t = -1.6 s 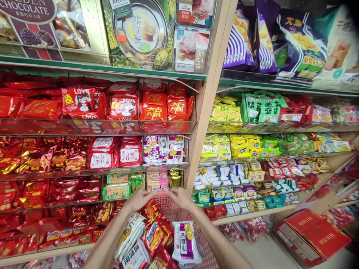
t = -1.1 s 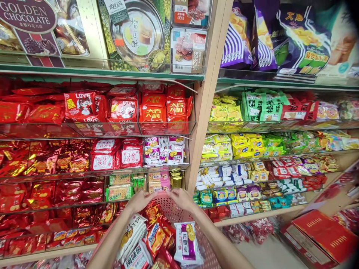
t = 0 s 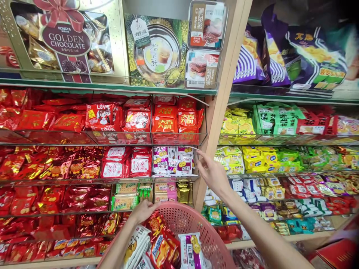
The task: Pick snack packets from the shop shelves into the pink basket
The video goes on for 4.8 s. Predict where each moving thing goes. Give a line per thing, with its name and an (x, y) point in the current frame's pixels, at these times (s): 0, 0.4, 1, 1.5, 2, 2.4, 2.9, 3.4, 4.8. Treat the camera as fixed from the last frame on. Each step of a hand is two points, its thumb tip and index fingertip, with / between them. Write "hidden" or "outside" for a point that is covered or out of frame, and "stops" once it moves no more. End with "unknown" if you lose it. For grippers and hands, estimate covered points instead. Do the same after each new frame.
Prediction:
pink plastic basket: (171, 245) (168, 249) (169, 257) (160, 251) (166, 262) outside outside outside outside
white and purple snack packet: hidden hidden (171, 158) (170, 158) (170, 159) (172, 158) (186, 175) (197, 248) (193, 253)
stack of white and purple snack packets: (192, 250) (192, 250) (192, 250) (192, 250) (192, 250) (192, 250) (192, 250) (192, 250) (196, 262)
left hand: (161, 203)/(147, 211) (160, 200)/(146, 209) (152, 205)/(139, 216) (149, 204)/(136, 215) (152, 204)/(138, 215) (155, 205)/(141, 215) (155, 205)/(144, 216) (157, 202)/(147, 216) (161, 201)/(152, 213)
right hand: (197, 162)/(195, 152) (195, 161)/(191, 151) (167, 156)/(168, 150) (164, 153)/(167, 149) (165, 152)/(167, 151) (172, 154)/(175, 156) (194, 177)/(197, 178) (196, 230)/(198, 232) outside/(177, 232)

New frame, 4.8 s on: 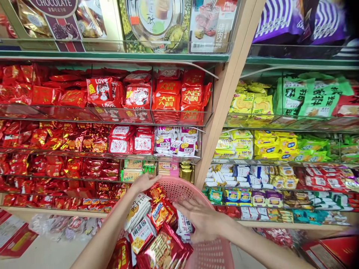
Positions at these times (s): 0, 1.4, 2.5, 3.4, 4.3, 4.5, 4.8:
pink plastic basket: (169, 230) (168, 225) (177, 241) (174, 220) (175, 222) (178, 228) (176, 229)
white and purple snack packet: (186, 220) (191, 233) (196, 228) (198, 225) (209, 223) (204, 226) (198, 227)
stack of white and purple snack packets: (182, 226) (186, 236) (191, 233) (191, 228) (196, 226) (194, 229) (192, 231)
left hand: (162, 176)/(154, 185) (165, 178)/(153, 186) (168, 179)/(158, 188) (166, 177)/(155, 183) (169, 177)/(157, 183) (170, 177)/(160, 185) (170, 177)/(162, 185)
right hand: (193, 246)/(173, 203) (204, 248)/(174, 211) (202, 244)/(183, 205) (206, 241)/(183, 201) (211, 245)/(196, 200) (209, 248)/(190, 202) (204, 250)/(183, 203)

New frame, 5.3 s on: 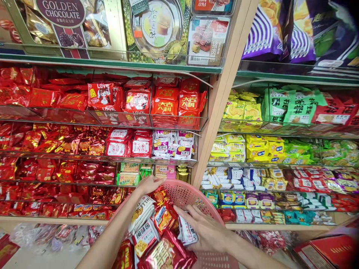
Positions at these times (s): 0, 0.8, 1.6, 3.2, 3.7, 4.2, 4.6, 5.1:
pink plastic basket: (173, 232) (174, 238) (172, 242) (169, 224) (168, 223) (166, 225) (162, 233) (153, 246)
white and purple snack packet: (189, 229) (189, 226) (207, 229) (198, 227) (197, 230) (188, 237) stops
left hand: (166, 180)/(159, 188) (165, 179)/(158, 188) (165, 180)/(155, 188) (166, 179)/(154, 187) (167, 183)/(154, 189) (163, 184)/(149, 192) (158, 187)/(145, 195) (153, 192)/(139, 200)
right hand: (191, 252)/(176, 207) (188, 255)/(178, 202) (209, 245)/(195, 200) (213, 235)/(192, 206) (210, 236)/(195, 209) unknown

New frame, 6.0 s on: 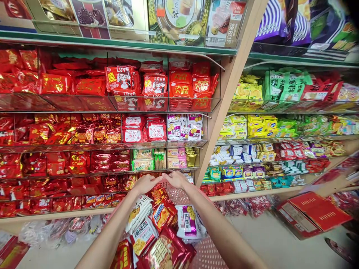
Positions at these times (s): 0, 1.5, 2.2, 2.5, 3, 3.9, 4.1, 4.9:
pink plastic basket: (169, 226) (170, 225) (178, 259) outside outside (166, 230) (158, 223) (153, 199)
left hand: (162, 178)/(150, 184) (164, 179)/(153, 188) (166, 194)/(153, 205) (171, 201)/(157, 212) (177, 205)/(162, 216) (162, 197)/(147, 209) (156, 194)/(139, 206) unknown
right hand: (162, 174)/(169, 184) (163, 174)/(170, 183) (166, 187)/(173, 195) (172, 194)/(178, 202) (177, 197)/(183, 205) (164, 191)/(170, 201) (157, 188)/(163, 198) (150, 171)/(157, 181)

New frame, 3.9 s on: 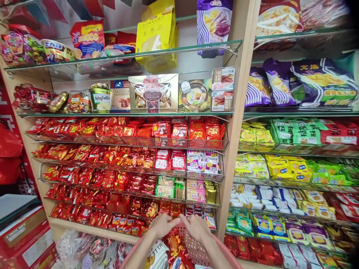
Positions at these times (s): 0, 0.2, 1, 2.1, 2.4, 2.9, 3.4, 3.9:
pink plastic basket: (181, 253) (174, 244) (172, 221) (178, 220) (178, 220) stops
right hand: (182, 212)/(186, 228) (176, 209)/(181, 223) (172, 193)/(177, 206) (182, 197)/(186, 211) stops

